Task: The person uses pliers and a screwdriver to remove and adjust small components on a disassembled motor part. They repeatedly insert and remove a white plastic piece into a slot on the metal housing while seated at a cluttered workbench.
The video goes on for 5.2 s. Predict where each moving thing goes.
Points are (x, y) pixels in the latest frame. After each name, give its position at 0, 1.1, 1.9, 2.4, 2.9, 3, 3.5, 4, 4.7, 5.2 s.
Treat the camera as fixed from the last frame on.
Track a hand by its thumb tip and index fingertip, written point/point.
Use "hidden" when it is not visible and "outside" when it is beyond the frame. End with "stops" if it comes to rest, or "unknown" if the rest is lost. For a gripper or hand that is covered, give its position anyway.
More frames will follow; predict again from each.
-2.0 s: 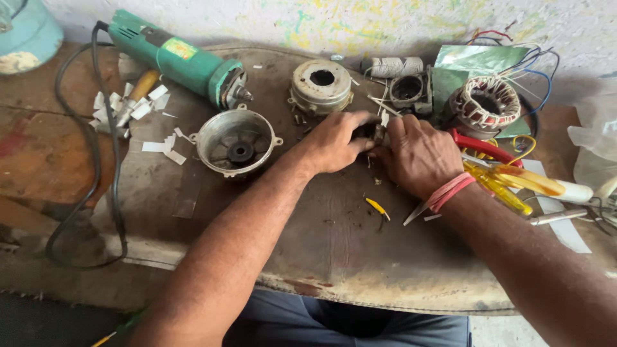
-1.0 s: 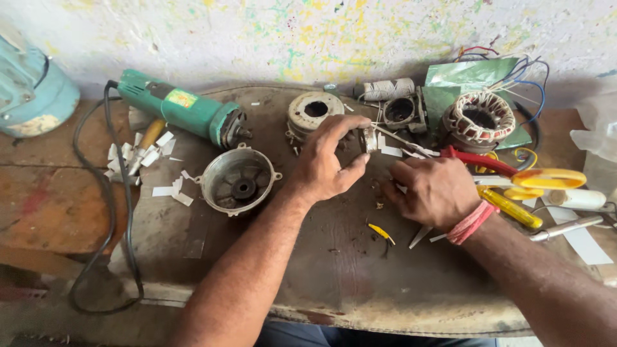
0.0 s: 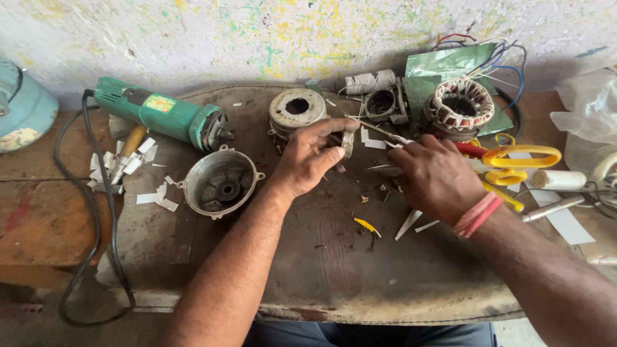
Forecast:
small round metal motor part: (339, 143) (353, 156) stops
yellow-handled scissors: (477, 165) (466, 164) (467, 163) (465, 169) (465, 169) (465, 169) (469, 161) stops
left hand: (341, 153)/(355, 125) (360, 180)/(362, 145) (356, 177)/(361, 152) (355, 173)/(358, 150) (357, 172)/(358, 152) (357, 172)/(358, 149) (356, 175)/(359, 156) (358, 176)/(357, 151) (358, 177)/(360, 148) (358, 173)/(359, 156)
right hand: (400, 181)/(394, 154) (367, 174)/(375, 146) (366, 175)/(382, 156) (364, 175)/(380, 157) (362, 178)/(375, 164) (360, 176)/(379, 160) (368, 177)/(380, 157) (364, 178)/(384, 156) (365, 184)/(382, 156) (367, 178)/(379, 157)

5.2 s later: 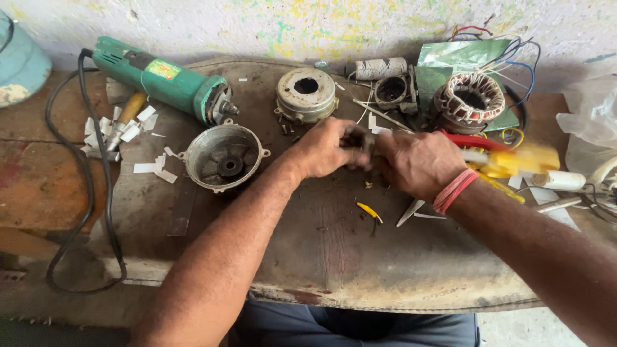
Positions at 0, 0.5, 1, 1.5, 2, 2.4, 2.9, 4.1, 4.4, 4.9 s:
left hand: (366, 161)/(368, 145) (364, 168)/(372, 139) (366, 164)/(367, 138) (365, 164)/(367, 137) (366, 164)/(366, 138) (364, 162)/(366, 141) (364, 160)/(365, 141) (362, 166)/(366, 140) (364, 165)/(368, 139) (362, 163)/(374, 129)
right hand: (376, 167)/(389, 147) (371, 167)/(391, 142) (369, 165)/(389, 146) (371, 163)/(386, 144) (370, 164)/(390, 139) (369, 161)/(389, 138) (370, 162)/(389, 141) (363, 170)/(385, 143) (368, 167)/(389, 147) (368, 169)/(388, 152)

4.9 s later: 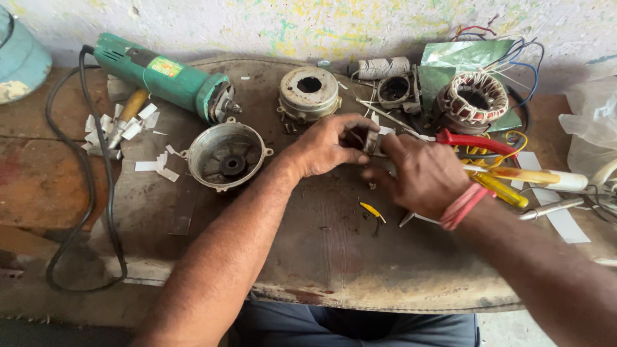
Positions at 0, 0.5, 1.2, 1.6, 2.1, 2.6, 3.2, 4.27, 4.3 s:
small round metal motor part: (363, 140) (362, 143) (361, 142) (359, 130) (357, 118) (366, 123) (366, 124) (367, 131) (367, 132)
yellow-handled scissors: (481, 169) (480, 164) (479, 164) (490, 159) (479, 168) (478, 179) stops
left hand: (365, 162)/(377, 129) (366, 168)/(374, 133) (366, 164)/(370, 136) (364, 154)/(367, 116) (368, 139)/(364, 95) (373, 145)/(375, 103) (370, 143)/(376, 105) (362, 149)/(379, 112) (362, 149)/(379, 112)
right hand: (372, 169)/(392, 152) (375, 161)/(389, 143) (379, 160)/(391, 146) (382, 156)/(395, 149) (396, 161)/(399, 150) (379, 126)/(382, 131) (384, 138)/(383, 135) (388, 140)/(390, 140) (390, 140)/(390, 140)

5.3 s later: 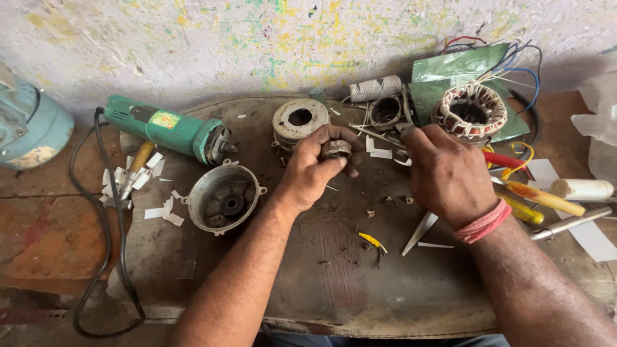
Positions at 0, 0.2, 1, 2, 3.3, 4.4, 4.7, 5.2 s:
small round metal motor part: (335, 150) (341, 150) (348, 157) (353, 163) (357, 158) (357, 155) (355, 160) (352, 151)
yellow-handled scissors: (496, 180) (492, 182) (488, 185) (479, 185) (482, 179) (486, 176) (484, 177) (490, 178)
left hand: (346, 159)/(356, 139) (344, 156)/(358, 135) (361, 178)/(364, 138) (358, 176)/(365, 144) (359, 176)/(364, 144) (366, 175)/(363, 142) (366, 176)/(368, 135) (365, 175)/(363, 135)
right hand: (417, 152)/(407, 144) (415, 146)/(408, 137) (397, 163)/(392, 148) (372, 177)/(384, 167) (373, 174)/(380, 158) (367, 169)/(381, 152) (366, 176)/(377, 166) (376, 188)/(389, 177)

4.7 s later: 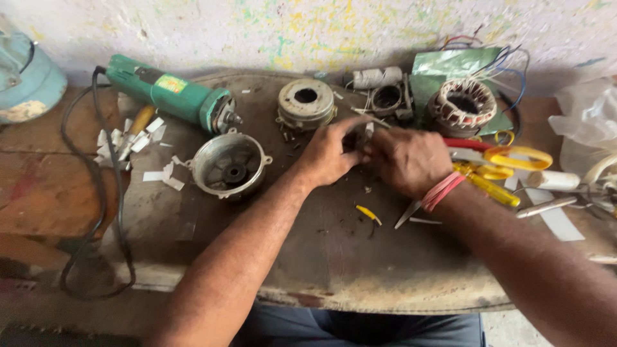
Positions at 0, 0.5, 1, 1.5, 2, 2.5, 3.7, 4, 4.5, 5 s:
left hand: (365, 157)/(371, 118) (364, 156)/(366, 118) (369, 168)/(374, 128) (368, 160)/(370, 132) (369, 160)/(369, 131) (368, 160)/(368, 137) stops
right hand: (367, 156)/(378, 147) (377, 166)/(389, 157) (380, 149)/(390, 137) (374, 157)/(383, 147) (374, 157)/(384, 146) (376, 151)/(386, 138) (379, 148)/(385, 140) (377, 159)/(384, 147) stops

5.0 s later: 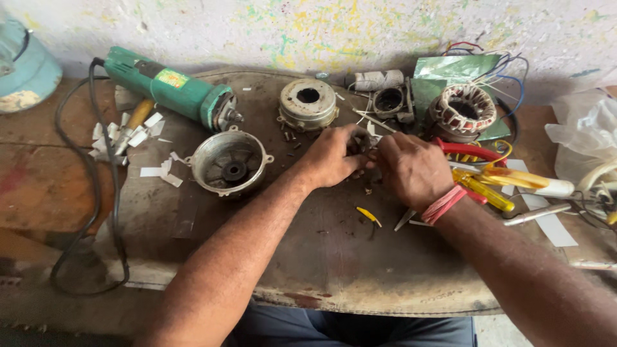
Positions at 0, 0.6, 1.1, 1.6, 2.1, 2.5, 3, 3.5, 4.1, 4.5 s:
small round metal motor part: (362, 143) (364, 144) (365, 140) (362, 142) (362, 143) (355, 131) (355, 135) (357, 135) stops
yellow-handled scissors: (473, 171) (477, 171) (482, 166) (477, 164) (479, 161) (493, 171) (488, 182) stops
left hand: (372, 162)/(368, 140) (374, 161)/(368, 141) (372, 155)/(370, 138) (373, 159)/(370, 138) (374, 166)/(369, 137) (367, 154)/(364, 115) (367, 160)/(365, 119) (369, 161)/(365, 119) (370, 162)/(368, 121) (368, 162)/(371, 125)
right hand: (378, 160)/(387, 149) (381, 154)/(390, 144) (379, 146)/(389, 139) (379, 154)/(385, 145) (377, 159)/(392, 158) (392, 182)/(398, 174) (397, 165)/(398, 157) (385, 138)/(400, 139) (457, 169)/(451, 147) (424, 177)/(424, 165)

